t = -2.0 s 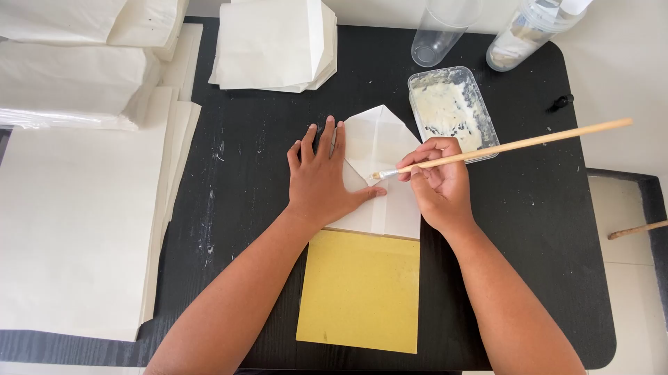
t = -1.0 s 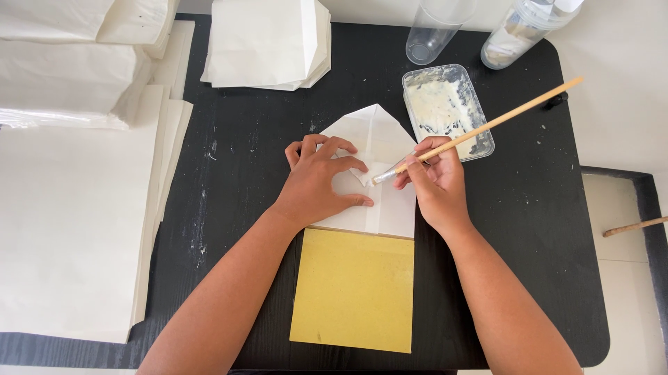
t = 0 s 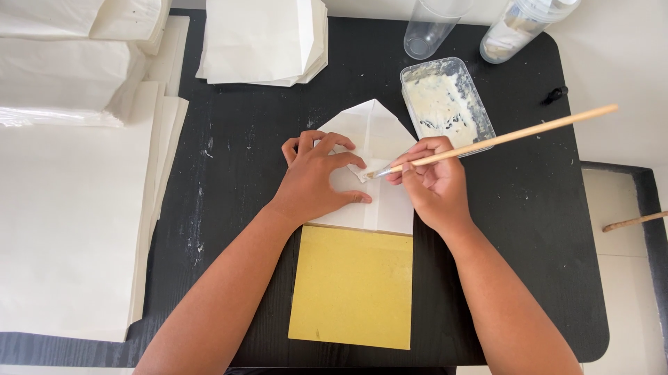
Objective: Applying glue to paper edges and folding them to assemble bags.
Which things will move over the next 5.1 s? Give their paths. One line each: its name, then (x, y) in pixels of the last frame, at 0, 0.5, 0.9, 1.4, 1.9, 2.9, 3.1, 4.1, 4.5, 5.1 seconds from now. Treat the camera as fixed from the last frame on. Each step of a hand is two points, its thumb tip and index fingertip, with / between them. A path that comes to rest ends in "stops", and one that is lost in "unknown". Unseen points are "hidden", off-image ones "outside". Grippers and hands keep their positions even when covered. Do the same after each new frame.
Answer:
long wooden glue brush: (491, 142) (495, 148) (497, 148) (484, 157) (505, 154) (510, 158) (503, 153) (514, 158) (447, 179) (486, 154)
left hand: (368, 198)/(364, 168) (369, 199)/(365, 168) (368, 199)/(362, 162) (367, 199)/(362, 161) (368, 199)/(365, 167) (369, 198)/(365, 167) (369, 198)/(365, 167) (370, 200)/(361, 135) (371, 201)/(358, 127) (370, 198)/(366, 166)
right hand: (403, 165)/(412, 154) (403, 169)/(410, 159) (406, 170)/(412, 160) (396, 172)/(402, 166) (415, 161)/(421, 155) (413, 166)/(416, 163) (413, 165)/(418, 162) (418, 157)/(422, 153) (376, 168)/(371, 162) (398, 173)/(400, 165)

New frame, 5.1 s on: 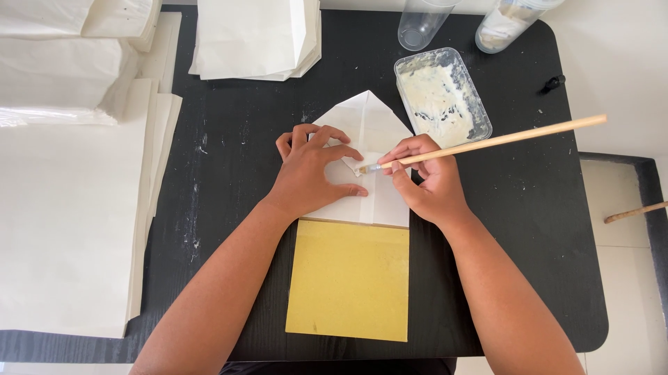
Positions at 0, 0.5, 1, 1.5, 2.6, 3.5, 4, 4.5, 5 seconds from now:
long wooden glue brush: (480, 144) (492, 136) (544, 163) (472, 168) (448, 103) (459, 115) stops
left hand: (365, 191)/(361, 159) (366, 191)/(360, 158) (365, 192)/(360, 161) (363, 196)/(357, 161) (363, 191)/(358, 149) (323, 164)/(346, 143) (338, 156)/(343, 141) (337, 151)/(349, 140) (318, 162)/(323, 157)
right hand: (392, 165)/(395, 156) (402, 159)/(402, 150) (476, 132)/(453, 128) (463, 143)/(462, 115) (436, 108)/(443, 84) (386, 161)/(365, 133) (365, 155)/(355, 133) (364, 149)/(358, 140) (366, 151)/(370, 156)

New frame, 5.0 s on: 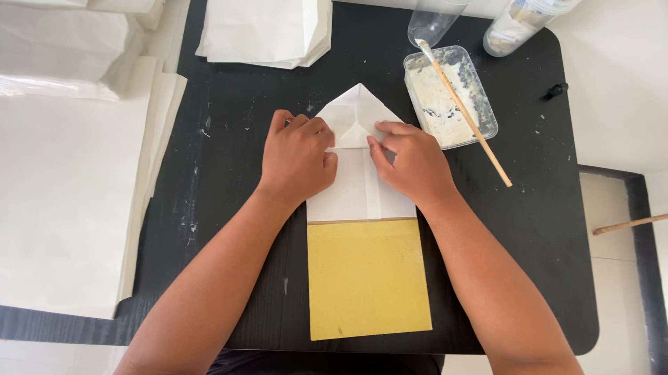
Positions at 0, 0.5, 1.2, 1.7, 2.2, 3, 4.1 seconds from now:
left hand: (322, 151)/(327, 148) (340, 145)/(339, 131) (349, 146)/(348, 118) (348, 141)/(338, 141) (347, 143)/(333, 144) (363, 167)/(357, 132) (377, 186)/(364, 134)
right hand: (371, 142)/(374, 148) (367, 149)/(367, 134) (367, 147)/(371, 117) (367, 144)/(369, 146) (370, 150)/(371, 148) (368, 146)/(366, 125) (366, 152)/(368, 145)

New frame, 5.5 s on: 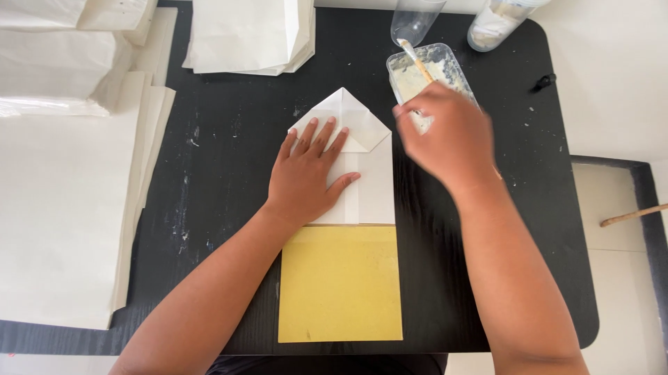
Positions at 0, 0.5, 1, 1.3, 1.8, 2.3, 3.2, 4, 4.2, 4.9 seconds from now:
long wooden glue brush: (428, 78) (447, 101) (457, 101) (483, 97) (530, 58) (543, 63) (526, 59) (530, 62) (557, 61) (490, 86)
white paper bag with yellow card insert: (339, 217) (339, 217) (339, 217) (339, 217) (339, 217) (339, 217) (339, 217) (339, 217) (339, 217) (345, 235)
left hand: (359, 175)/(345, 131) (361, 172)/(350, 131) (358, 173)/(350, 130) (359, 174)/(350, 129) (361, 174)/(351, 129) (359, 174)/(351, 130) (360, 174)/(351, 129) (360, 174)/(352, 129) (360, 174)/(351, 129) (339, 144)/(336, 123)
right hand: (399, 114)/(402, 118) (443, 110)/(449, 93) (456, 76)/(435, 77) (443, 94)/(452, 76) (504, 64)/(486, 74) (462, 72)/(464, 79) (449, 85)/(459, 90) (457, 76)/(464, 88) (494, 65)/(489, 75) (432, 86)/(441, 84)

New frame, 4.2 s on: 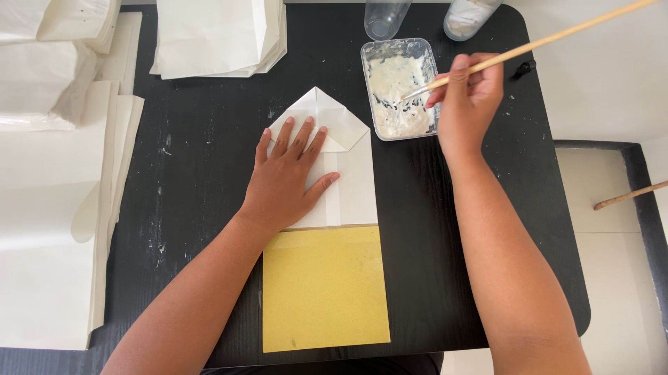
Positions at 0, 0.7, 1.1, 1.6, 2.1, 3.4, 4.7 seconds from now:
long wooden glue brush: (527, 48) (460, 77) (461, 81) (440, 85) (408, 94) (412, 103) (417, 114)
white paper bag with yellow card insert: (323, 220) (326, 238) (332, 254) (341, 271) stops
left hand: (338, 175)/(326, 129) (314, 145)/(310, 124) (345, 175)/(338, 150) (366, 201)/(352, 158) stops
right hand: (464, 56)/(461, 66) (402, 81)/(410, 78) (405, 83)/(413, 77) (361, 108)/(372, 96) (334, 131)/(342, 117) (333, 138)/(338, 126) (343, 134)/(343, 123)

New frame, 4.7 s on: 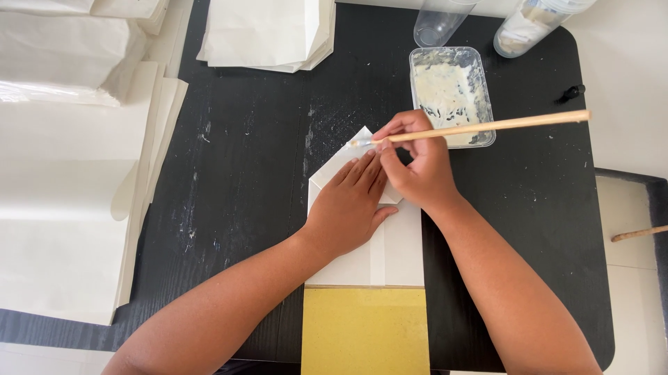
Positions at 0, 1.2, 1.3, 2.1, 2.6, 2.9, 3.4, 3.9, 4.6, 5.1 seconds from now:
long wooden glue brush: (468, 129) (472, 146) (487, 133) (501, 99) (493, 106) (502, 105) (513, 98) (496, 87) (483, 160) (506, 169)
right hand: (386, 141)/(389, 131) (398, 133)/(402, 126) (395, 135)/(404, 127) (406, 119)/(417, 113) (400, 125)/(409, 119) (408, 123)/(416, 117) (415, 123)/(422, 119) (424, 125)/(429, 118) (400, 142)/(403, 147) (417, 146)/(422, 157)

